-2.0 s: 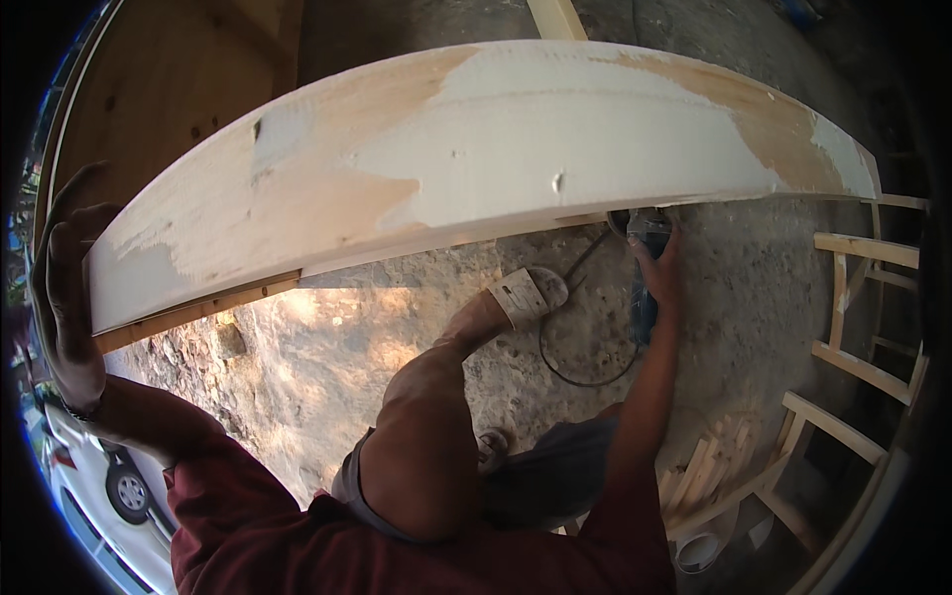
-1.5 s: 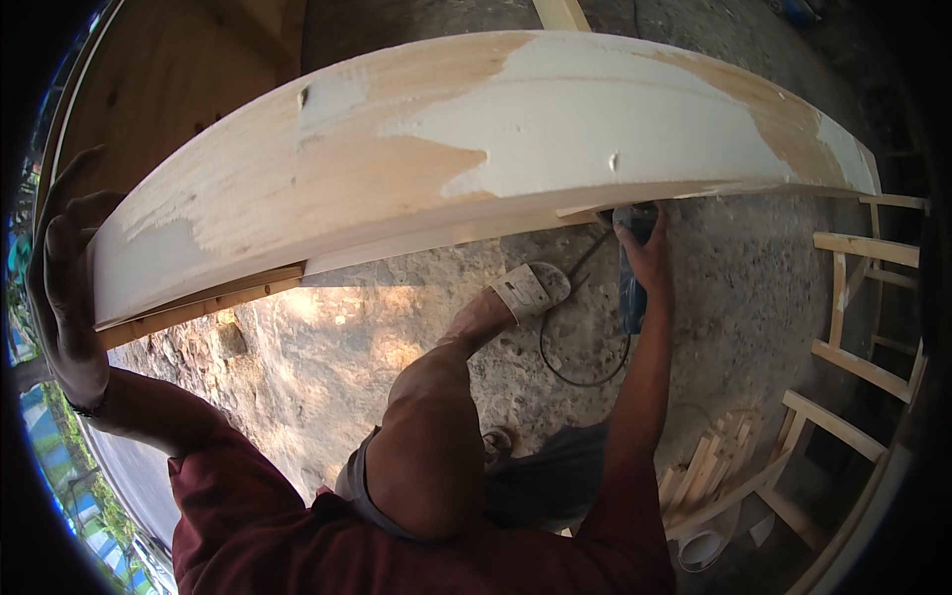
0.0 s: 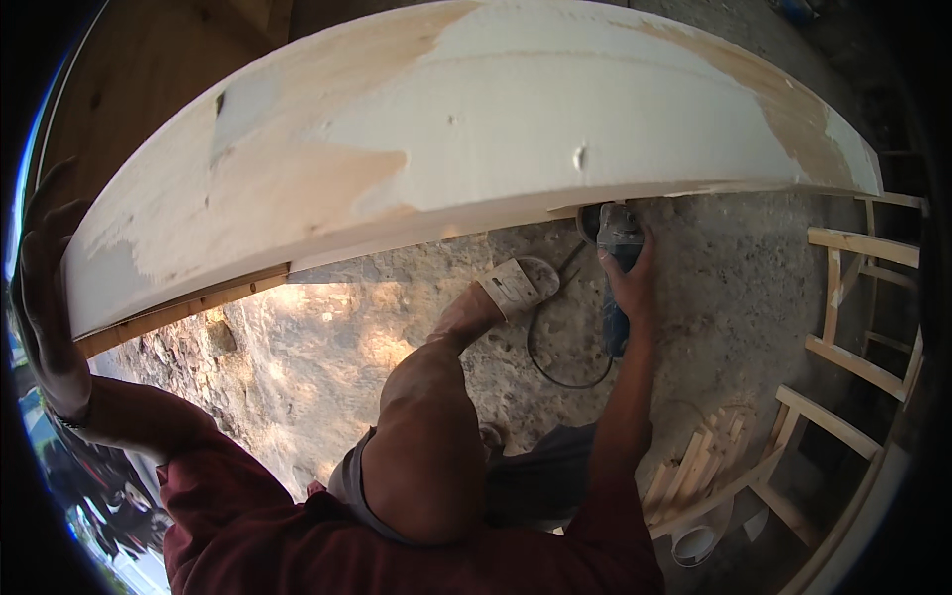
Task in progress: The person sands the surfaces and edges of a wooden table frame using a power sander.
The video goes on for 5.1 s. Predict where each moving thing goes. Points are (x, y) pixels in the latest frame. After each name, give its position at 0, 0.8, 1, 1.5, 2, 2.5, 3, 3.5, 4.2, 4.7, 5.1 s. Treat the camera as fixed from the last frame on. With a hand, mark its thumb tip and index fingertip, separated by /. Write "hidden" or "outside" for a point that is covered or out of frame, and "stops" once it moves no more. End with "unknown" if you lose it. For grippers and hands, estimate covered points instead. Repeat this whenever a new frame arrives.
blue and silver power sander: (620, 256) (543, 273) (554, 273) (590, 269) (652, 254) (722, 337) (823, 550) (793, 462) (887, 264) (765, 482) (100, 471)
right hand: (604, 249)/(645, 220) (528, 288)/(561, 237) (538, 286)/(570, 235) (575, 282)/(607, 232) (634, 254)/(667, 219) (715, 332)/(734, 304) outside/(890, 423) (666, 549)/(874, 205) (885, 243)/(892, 202) (524, 564)/(844, 142) (106, 483)/(55, 326)

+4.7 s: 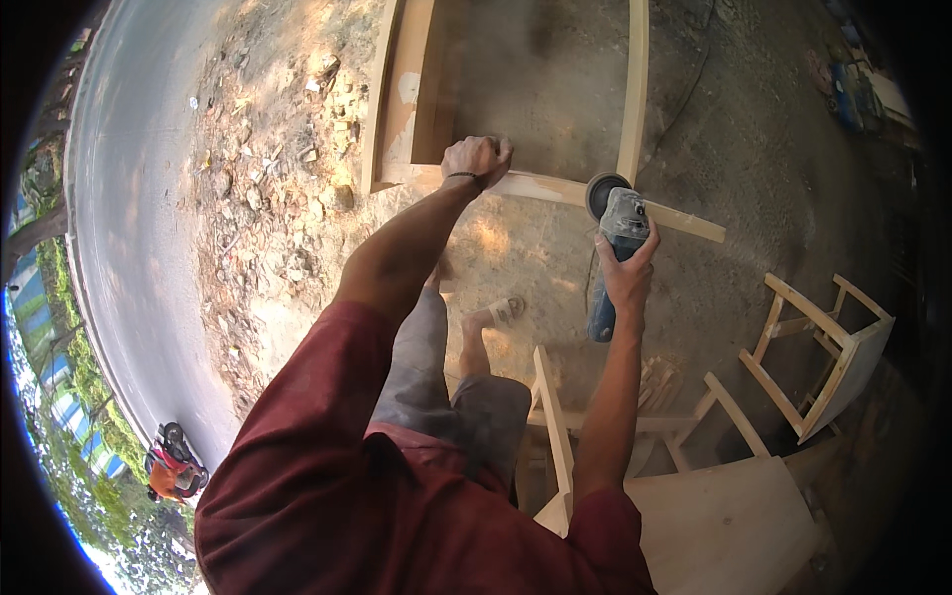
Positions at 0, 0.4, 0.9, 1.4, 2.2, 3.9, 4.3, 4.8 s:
blue and silver power sander: (622, 242) (507, 227) (457, 220) (426, 201) (432, 202) (419, 213) (430, 216) (418, 203)
left hand: (504, 144)/(492, 156) (461, 225)/(468, 242) (458, 224)/(469, 238) (429, 209)/(448, 218) (437, 212)/(453, 210) (424, 224)/(441, 225) (435, 227)/(446, 226) (422, 214)/(438, 215)
right hand: (600, 237)/(648, 215) (482, 234)/(534, 195) (422, 226)/(478, 191) (405, 214)/(447, 175) (407, 215)/(456, 178) (396, 228)/(439, 190) (401, 228)/(451, 193) (394, 220)/(441, 180)

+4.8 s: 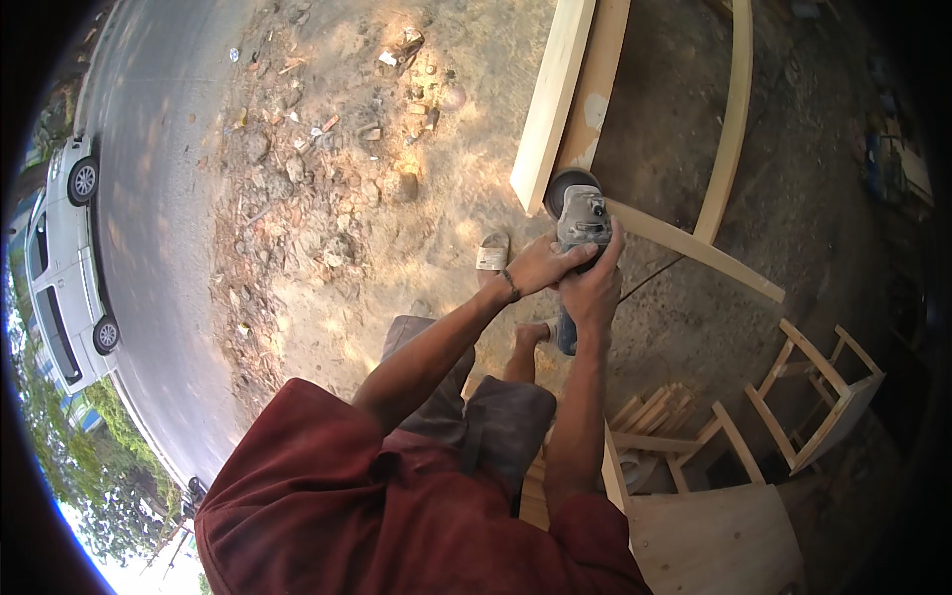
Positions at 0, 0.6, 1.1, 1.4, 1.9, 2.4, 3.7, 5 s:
blue and silver power sander: (582, 235) (592, 226) (606, 242) (590, 231) (645, 266) (612, 251) (771, 351) hidden
left hand: (591, 249)/(585, 246) (599, 237)/(594, 237) (613, 255)/(605, 251) (599, 245)/(599, 238) (648, 280)/(633, 262) (613, 269)/(602, 256) (651, 235)/(622, 241) (758, 211)/(727, 208)
right hand: (559, 248)/(614, 219) (566, 236)/(624, 213) (582, 251)/(638, 228) (566, 249)/(621, 221) (620, 269)/(672, 258) (591, 263)/(647, 243) (770, 345)/(782, 345) unknown

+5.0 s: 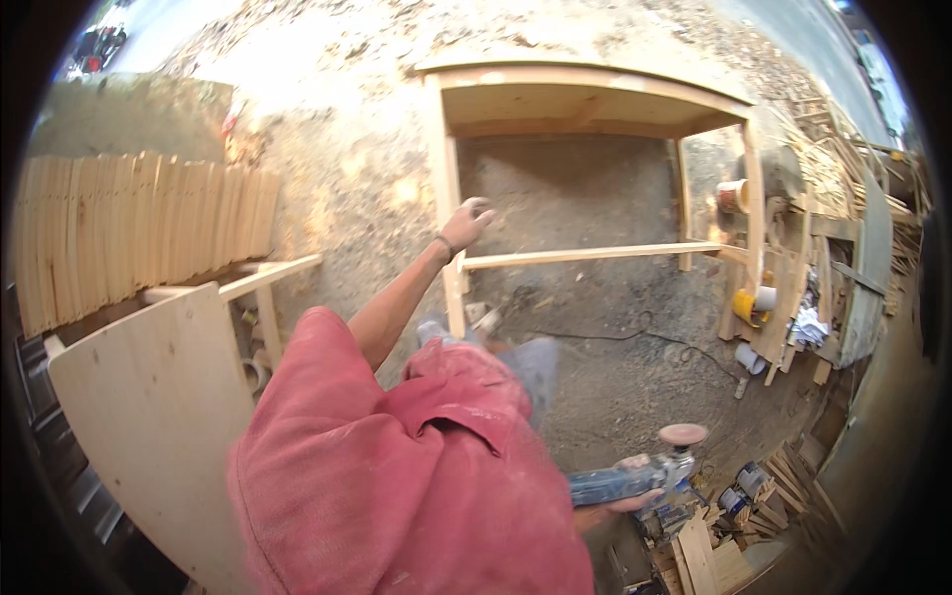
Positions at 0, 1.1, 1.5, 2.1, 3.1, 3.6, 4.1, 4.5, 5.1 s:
blue and silver power sander: (640, 476) (712, 198) (536, 116) (481, 95) (451, 91) (464, 89) (507, 89) (455, 89) (476, 85)
right hand: (663, 493)/(659, 460) (707, 187)/(713, 177) (525, 130)/(543, 93) (478, 104)/(491, 78) (450, 100)/(462, 73) (464, 100)/(475, 72) (502, 98)/(516, 71) (453, 98)/(467, 72) (475, 96)/(488, 69)

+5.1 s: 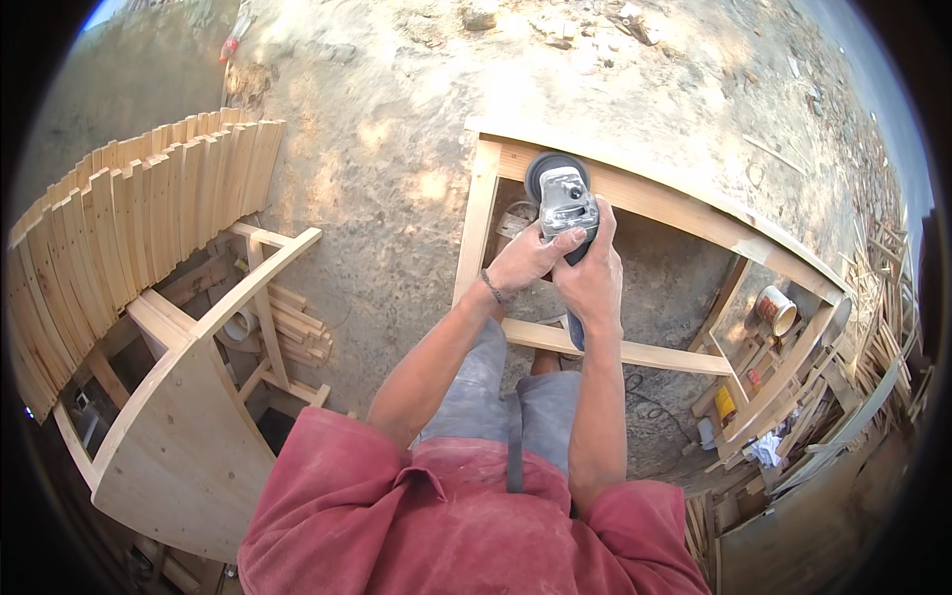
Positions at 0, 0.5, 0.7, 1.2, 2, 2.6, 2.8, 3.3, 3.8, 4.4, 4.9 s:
blue and silver power sander: (568, 217) (645, 245) (662, 255) (550, 216) (691, 258) (714, 271) (665, 253) (659, 243) (727, 270) (747, 277) (772, 291)
left hand: (582, 233)/(585, 227) (659, 260)/(647, 249) (676, 273)/(659, 256) (563, 230)/(561, 222) (704, 276)/(689, 263) (727, 292)/(709, 276) (680, 273)/(669, 259) (672, 260)/(662, 254) (742, 289)/(726, 277) (759, 293)/(744, 282) (783, 308)/(769, 293)
right hand: (558, 243)/(600, 197) (636, 263)/(675, 229) (650, 270)/(692, 244) (542, 242)/(586, 197) (682, 278)/(716, 248) (701, 285)/(734, 267) (651, 273)/(692, 244) (651, 268)/(686, 231) (721, 289)/(749, 261) (745, 295)/(767, 269) (765, 304)/(787, 285)

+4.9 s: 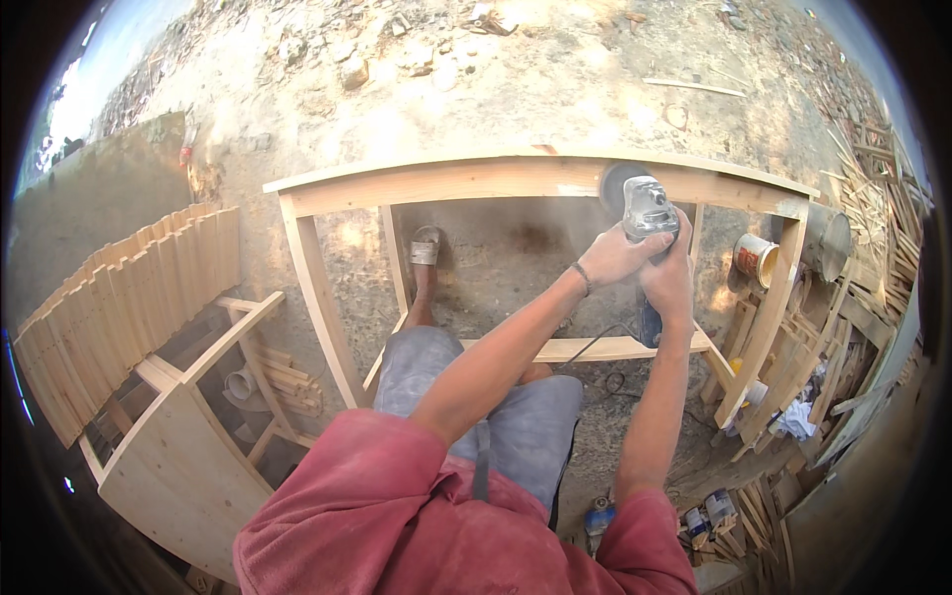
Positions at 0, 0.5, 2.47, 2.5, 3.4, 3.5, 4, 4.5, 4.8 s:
blue and silver power sander: (649, 223) (559, 225) (682, 235) (670, 232) (749, 245) (757, 240) (717, 232) (612, 214) (647, 214)
left hand: (666, 238)/(656, 229) (572, 239)/(573, 237) (473, 104)/(462, 120) (473, 104)/(462, 119) (464, 109)/(445, 121) (457, 103)/(447, 112) (696, 257)/(692, 257) (617, 223)/(622, 218) (656, 226)/(658, 226)
right hand: (642, 244)/(674, 207) (549, 246)/(589, 211) (663, 248)/(703, 217) (651, 249)/(692, 216) (735, 256)/(768, 229) (744, 249)/(775, 226) (703, 247)/(736, 217) (616, 240)/(641, 194) (647, 240)/(672, 195)

